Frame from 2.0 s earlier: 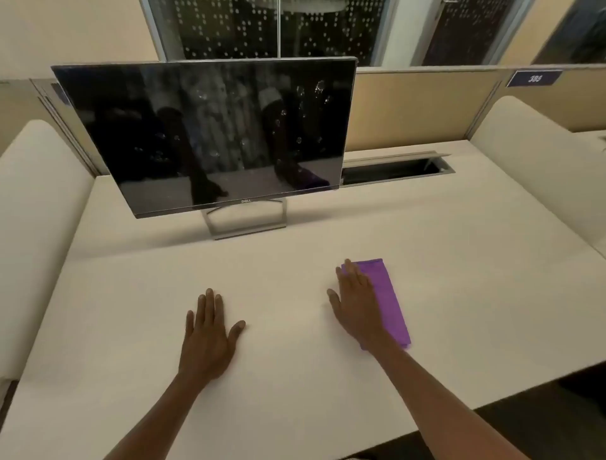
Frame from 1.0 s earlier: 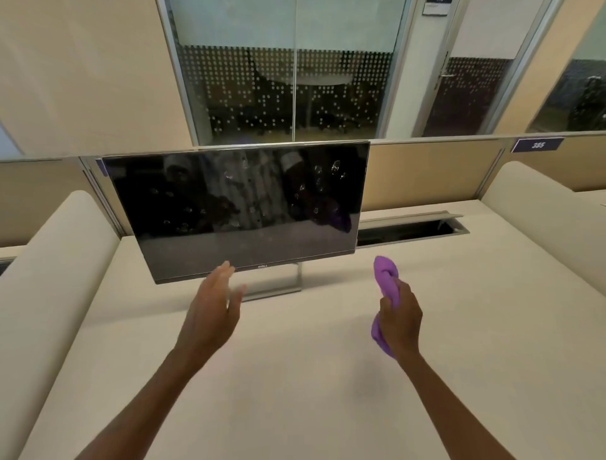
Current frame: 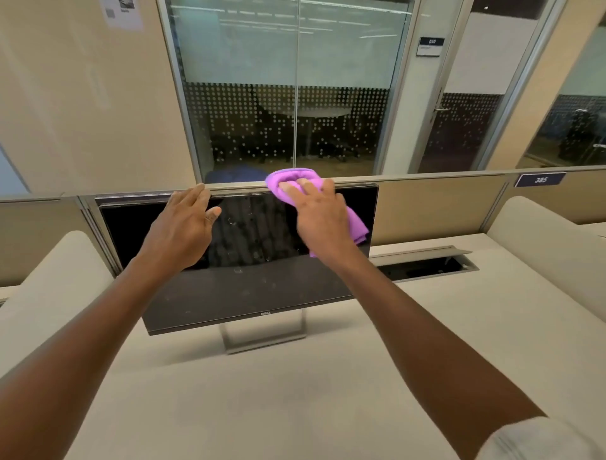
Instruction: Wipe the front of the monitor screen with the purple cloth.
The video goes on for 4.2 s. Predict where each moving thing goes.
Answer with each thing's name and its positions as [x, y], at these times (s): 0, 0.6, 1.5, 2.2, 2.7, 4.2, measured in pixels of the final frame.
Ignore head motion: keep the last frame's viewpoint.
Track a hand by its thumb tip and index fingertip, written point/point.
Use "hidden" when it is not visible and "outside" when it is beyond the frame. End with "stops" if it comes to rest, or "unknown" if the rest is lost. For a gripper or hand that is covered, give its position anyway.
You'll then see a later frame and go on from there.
purple cloth: [312, 201] [276, 201] [270, 205] [261, 208] [202, 215] [160, 215]
left hand: [216, 207]/[206, 189] [217, 208]/[208, 189] [215, 210]/[207, 188] [212, 210]/[203, 186] [148, 215]/[141, 200] [83, 213]/[106, 230]
right hand: [308, 206]/[290, 185] [264, 206]/[255, 188] [264, 200]/[247, 188] [246, 201]/[243, 185] [186, 203]/[182, 196] [130, 203]/[135, 197]

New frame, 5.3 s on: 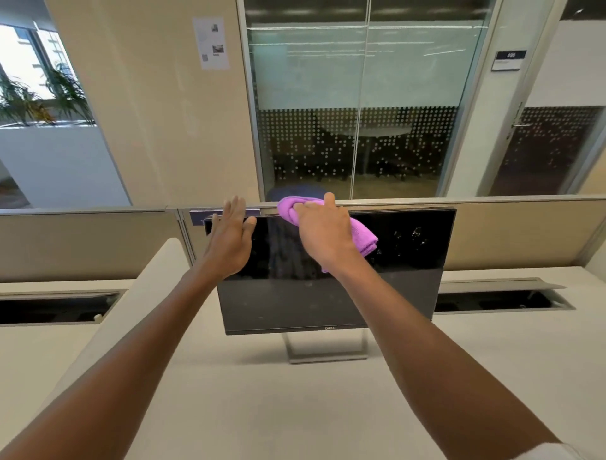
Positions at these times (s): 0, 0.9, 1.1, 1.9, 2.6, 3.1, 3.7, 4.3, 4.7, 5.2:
purple cloth: [328, 228] [455, 230] [454, 253] [455, 266] [451, 326] [426, 239] [407, 241] [383, 252] [418, 232] [434, 246]
left hand: [250, 217]/[240, 196] [312, 220]/[309, 209] [312, 221]/[310, 208] [313, 221]/[311, 207] [316, 221]/[310, 215] [312, 220]/[315, 208] stops
right hand: [312, 217]/[303, 213] [465, 233]/[449, 216] [459, 254]/[452, 236] [461, 252]/[449, 256] [455, 314]/[452, 312] [420, 241]/[425, 229] [403, 244]/[401, 231] [381, 256]/[376, 246] [414, 231]/[411, 218] [437, 250]/[434, 231]

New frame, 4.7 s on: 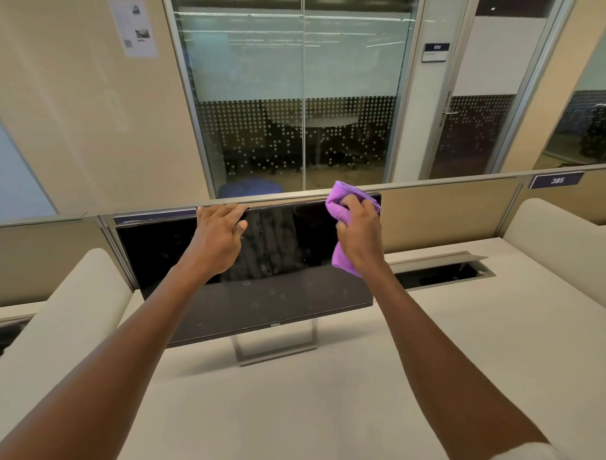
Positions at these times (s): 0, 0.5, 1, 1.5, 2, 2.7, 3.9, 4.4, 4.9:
purple cloth: [348, 220] [366, 233] [372, 245] [364, 266] [357, 288] [349, 257] [320, 288] [303, 293] [329, 278]
right hand: [345, 220]/[341, 207] [369, 236]/[365, 218] [374, 248]/[370, 232] [370, 267]/[359, 256] [357, 288]/[348, 283] [345, 264]/[344, 250] [323, 299]/[315, 283] [303, 303]/[297, 291] [327, 284]/[326, 276]

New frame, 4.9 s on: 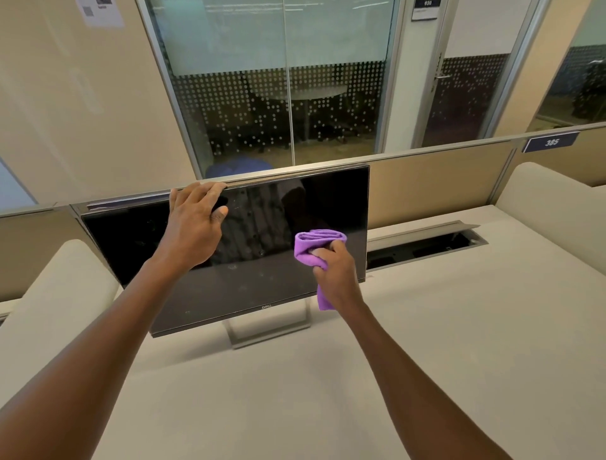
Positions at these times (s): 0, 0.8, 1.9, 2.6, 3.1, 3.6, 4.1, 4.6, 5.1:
purple cloth: [318, 256] [353, 271] [345, 282] [318, 293] [294, 285] [295, 270] [311, 272] [318, 304] [306, 315]
right hand: [317, 262]/[315, 254] [353, 271]/[351, 269] [344, 282]/[341, 274] [318, 299]/[315, 288] [292, 293]/[288, 281] [293, 276]/[290, 266] [306, 280]/[306, 268] [320, 308]/[313, 298] [313, 307]/[315, 298]

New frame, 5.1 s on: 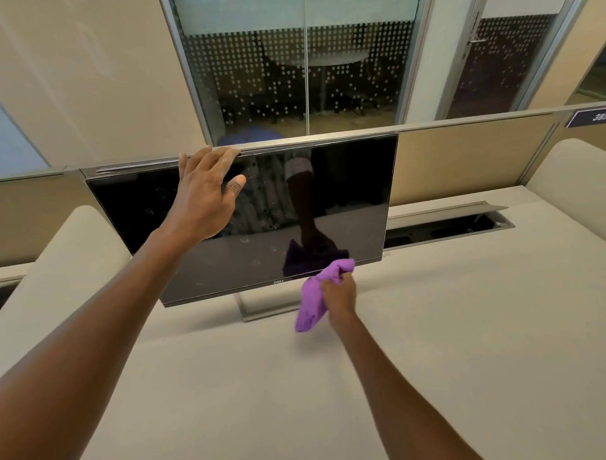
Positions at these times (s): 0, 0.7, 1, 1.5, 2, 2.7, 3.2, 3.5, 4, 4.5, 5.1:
purple cloth: [318, 292] [372, 273] [391, 244] [376, 143] [321, 156] [302, 159] [290, 170] [223, 174] [267, 172] [184, 172] [220, 192]
left hand: [237, 174]/[234, 145] [238, 175]/[234, 146] [239, 174]/[233, 146] [239, 175]/[234, 147] [243, 176]/[235, 148] [139, 180]/[139, 164] [135, 182]/[137, 161] stops
right hand: [326, 285]/[328, 276] [379, 268]/[379, 259] [398, 236]/[388, 236] [401, 143]/[378, 132] [310, 151]/[294, 143] [308, 167]/[299, 149] [290, 173]/[288, 156] [209, 162]/[200, 159] [263, 163]/[243, 164] [175, 175]/[166, 164] [224, 203]/[206, 187]

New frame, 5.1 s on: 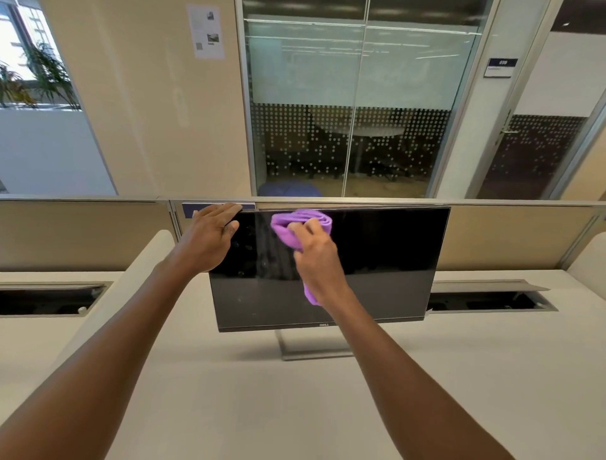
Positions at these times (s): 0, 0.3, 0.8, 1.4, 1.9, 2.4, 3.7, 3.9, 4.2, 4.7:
purple cloth: [300, 237] [316, 248] [288, 251] [295, 254] [303, 272] [311, 281] [329, 236] [284, 246] [296, 253] [297, 283]
right hand: [301, 246]/[290, 231] [317, 258]/[308, 245] [282, 263]/[281, 253] [293, 268]/[288, 262] [304, 291]/[297, 276] [312, 300]/[304, 284] [326, 252]/[324, 237] [287, 261]/[279, 250] [296, 269]/[291, 260] [295, 297]/[292, 288]

